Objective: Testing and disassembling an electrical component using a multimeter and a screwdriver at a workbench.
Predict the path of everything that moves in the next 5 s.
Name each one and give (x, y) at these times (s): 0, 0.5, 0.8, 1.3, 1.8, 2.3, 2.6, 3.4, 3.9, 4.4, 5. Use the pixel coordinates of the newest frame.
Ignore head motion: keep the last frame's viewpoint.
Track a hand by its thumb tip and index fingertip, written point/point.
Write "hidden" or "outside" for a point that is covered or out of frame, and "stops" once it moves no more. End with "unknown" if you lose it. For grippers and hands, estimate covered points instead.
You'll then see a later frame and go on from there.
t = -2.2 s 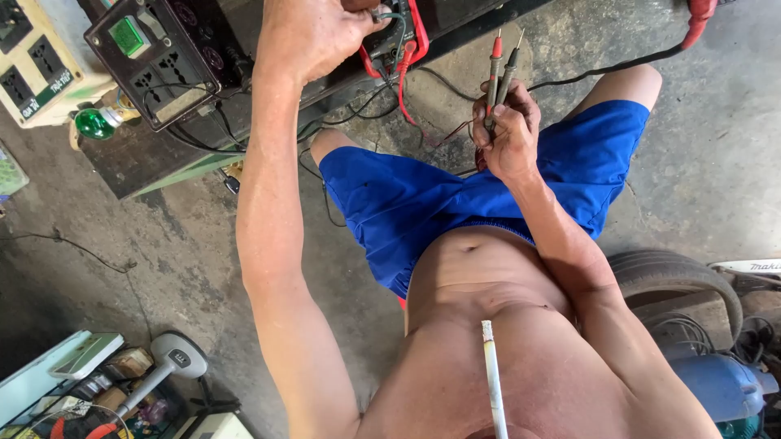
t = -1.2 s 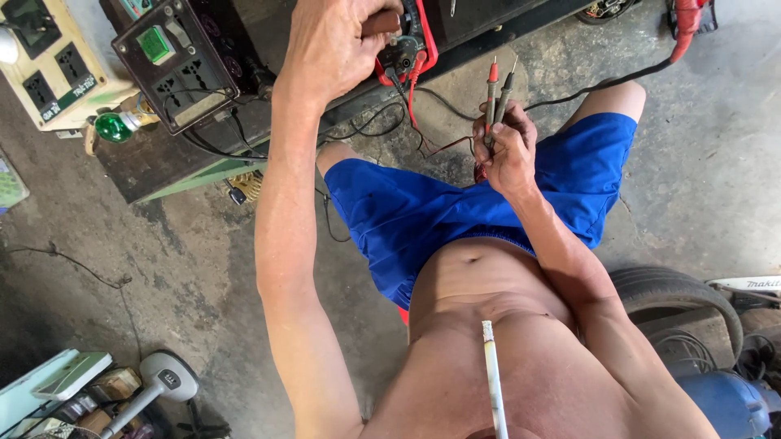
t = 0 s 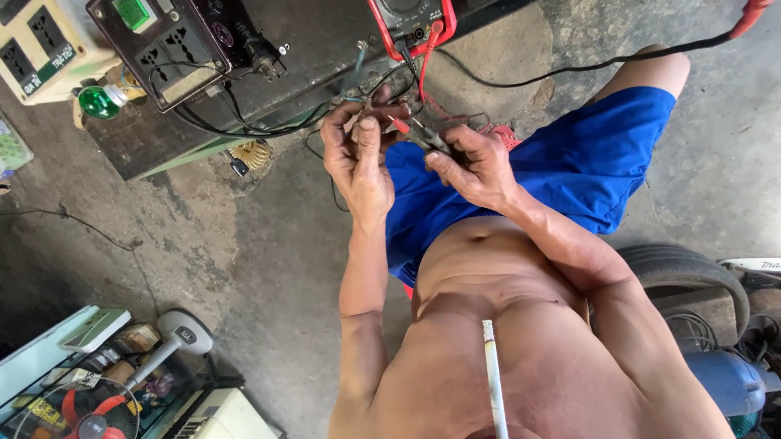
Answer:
brown tubular component with teal wire: (383, 113) (391, 118) (395, 124) (399, 131) (395, 133) (394, 137) (395, 139) (387, 136) stops
left hand: (367, 120)/(362, 108) (382, 128)/(383, 108) (381, 133)/(388, 111) (394, 142)/(391, 122) (393, 143)/(388, 131) (391, 146)/(385, 136) (398, 148)/(390, 136) (397, 136)/(394, 127) stops
right hand: (427, 154)/(432, 153) (427, 158)/(434, 165) (436, 157)/(439, 160) (430, 152)/(430, 157) (441, 147)/(430, 137) (441, 145)/(421, 124) (435, 138)/(417, 121) (432, 127)/(415, 115) (430, 129)/(412, 117) (431, 131)/(414, 122) (430, 135)/(415, 124)

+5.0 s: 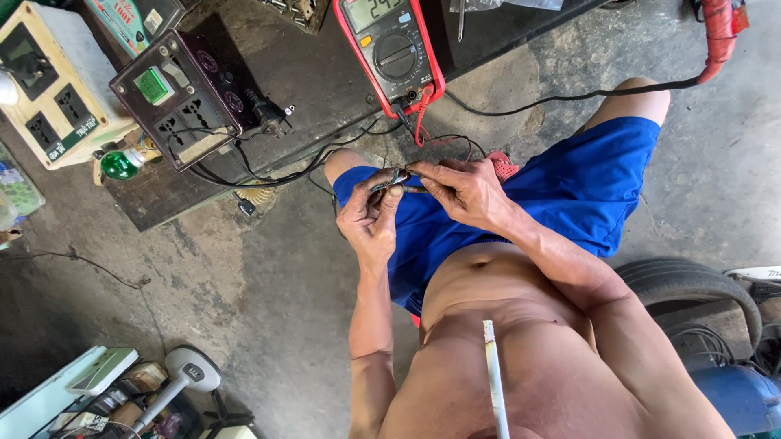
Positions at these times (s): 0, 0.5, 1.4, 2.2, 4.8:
pair of red and black test probes: (419, 184) (419, 184) (420, 186) (490, 88) hidden
brown tubular component with teal wire: (386, 184) (387, 184) (386, 185) (321, 198) (325, 183)
left hand: (397, 184)/(392, 177) (397, 185)/(390, 177) (396, 186)/(389, 177) (328, 205)/(315, 193) (333, 192)/(325, 201)
right hand: (427, 178)/(412, 169) (426, 178)/(412, 170) (426, 179)/(412, 170) (401, 123)/(499, 45) (486, 121)/(479, 118)

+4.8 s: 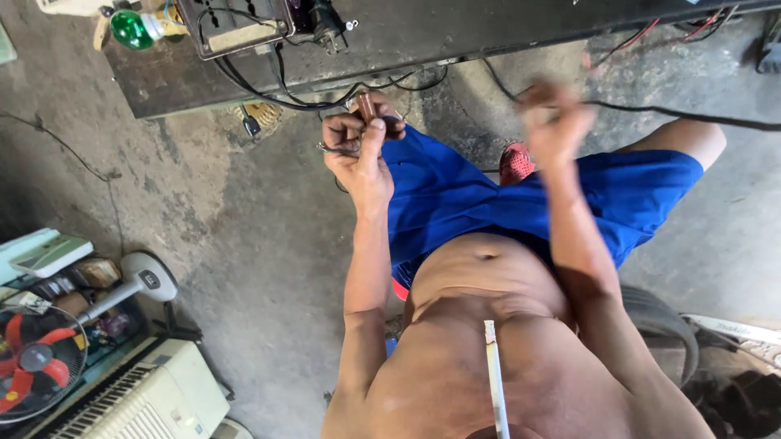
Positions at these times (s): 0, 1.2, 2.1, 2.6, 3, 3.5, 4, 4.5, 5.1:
brown tubular component with teal wire: (367, 111) (350, 96) (346, 79) (346, 77) (335, 81) (351, 91) (356, 87) (358, 76) (364, 72)
left hand: (375, 123)/(361, 132) (360, 106)/(345, 84) (357, 89)/(341, 70) (355, 88)/(342, 69) (346, 88)/(333, 71) (364, 89)/(347, 72) (371, 92)/(352, 81) (371, 77)/(355, 65) (374, 80)/(363, 85)
right hand: (542, 98)/(535, 93) (382, 32)/(387, 16) (372, 40)/(367, 23) (366, 51)/(353, 37) (357, 65)/(343, 50) (349, 75)/(358, 66) (352, 70)/(366, 62) (369, 44)/(359, 45) (376, 46)/(367, 44)

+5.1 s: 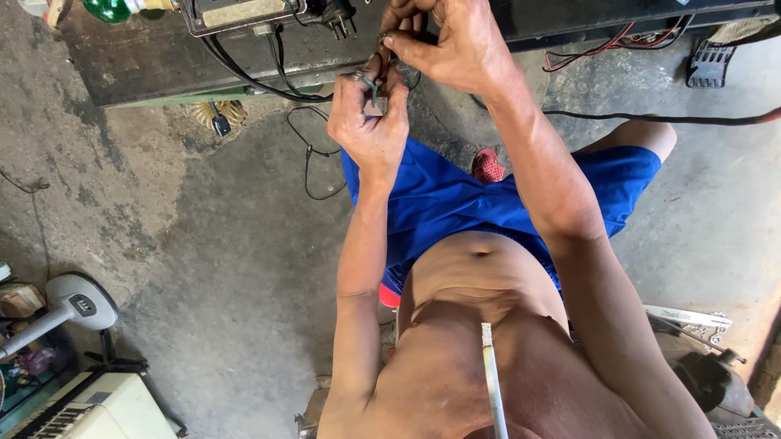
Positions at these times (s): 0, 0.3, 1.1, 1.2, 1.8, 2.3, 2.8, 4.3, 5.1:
brown tubular component with teal wire: (381, 63) (380, 69) (357, 68) (356, 66) (353, 77) outside (374, 3) hidden hidden
dark socket box with green switch: (244, 13) (244, 13) (244, 13) (244, 13) (244, 13) (244, 13) (246, 6) outside outside
left hand: (391, 72)/(381, 77) (397, 70)/(386, 82) (373, 70)/(353, 79) (370, 69)/(349, 67) (365, 62)/(361, 59) (270, 65)/(223, 61) (243, 45)/(159, 8) outside outside
right hand: (394, 37)/(387, 34) (397, 46)/(401, 28) (349, 31)/(354, 33) (351, 29)/(355, 29) (385, 67)/(357, 33) (400, 23)/(400, 12) (354, 31)/(360, 26) unknown

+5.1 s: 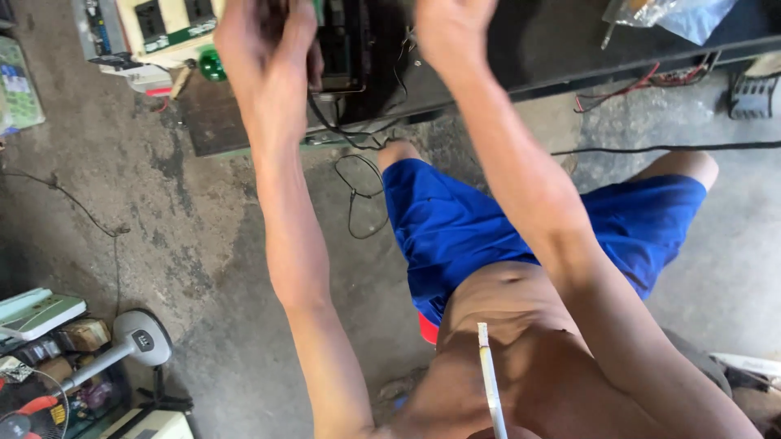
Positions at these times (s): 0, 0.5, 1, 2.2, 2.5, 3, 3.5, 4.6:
brown tubular component with teal wire: hidden (543, 81) (512, 195) (557, 168) (549, 169) (538, 176) (531, 183) (490, 187)
black power plug with cord: (393, 76) (393, 76) (454, 129) (485, 180) (480, 177) (476, 187) (474, 200) (460, 208)
dark socket box with green switch: (339, 46) (332, 75) stops
left hand: outside (472, 196)/(469, 183) (468, 155)/(478, 131) (514, 196)/(488, 181) (504, 188)/(488, 182) (493, 193)/(493, 192) (501, 212)/(479, 191) (475, 217)/(467, 195)
right hand: outside/(468, 11) (540, 106)/(519, 88) (506, 212)/(487, 200) (543, 186)/(537, 162) (533, 188)/(531, 167) (521, 197)/(537, 160) (513, 209)/(524, 173) (476, 206)/(492, 182)

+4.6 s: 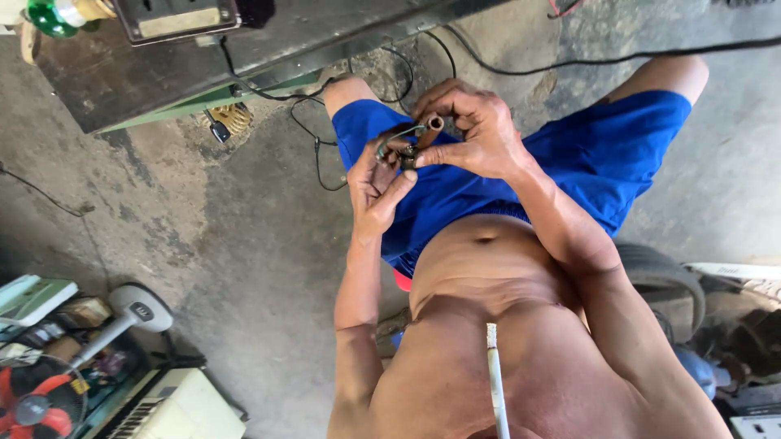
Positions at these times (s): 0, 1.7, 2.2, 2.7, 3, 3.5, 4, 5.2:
brown tubular component with teal wire: (427, 134) (357, 98) (407, 94) (428, 96) (441, 106) (445, 128) (442, 125) (441, 115)
black power plug with cord: (405, 159) (347, 135) (386, 129) (402, 139) (407, 146) (412, 156) (409, 158) (398, 140)
left hand: (415, 171)/(404, 146) (362, 140)/(342, 119) (400, 137)/(384, 111) (414, 145)/(404, 121) (422, 154)/(409, 129) (425, 168)/(416, 137) (425, 168)/(413, 138) (413, 137)/(410, 117)
right hand: (410, 161)/(426, 129) (354, 35)/(388, 34) (462, 78)/(482, 77) (425, 125)/(472, 118) (429, 132)/(471, 148) (435, 139)/(484, 158) (432, 147)/(482, 171) (411, 117)/(457, 102)

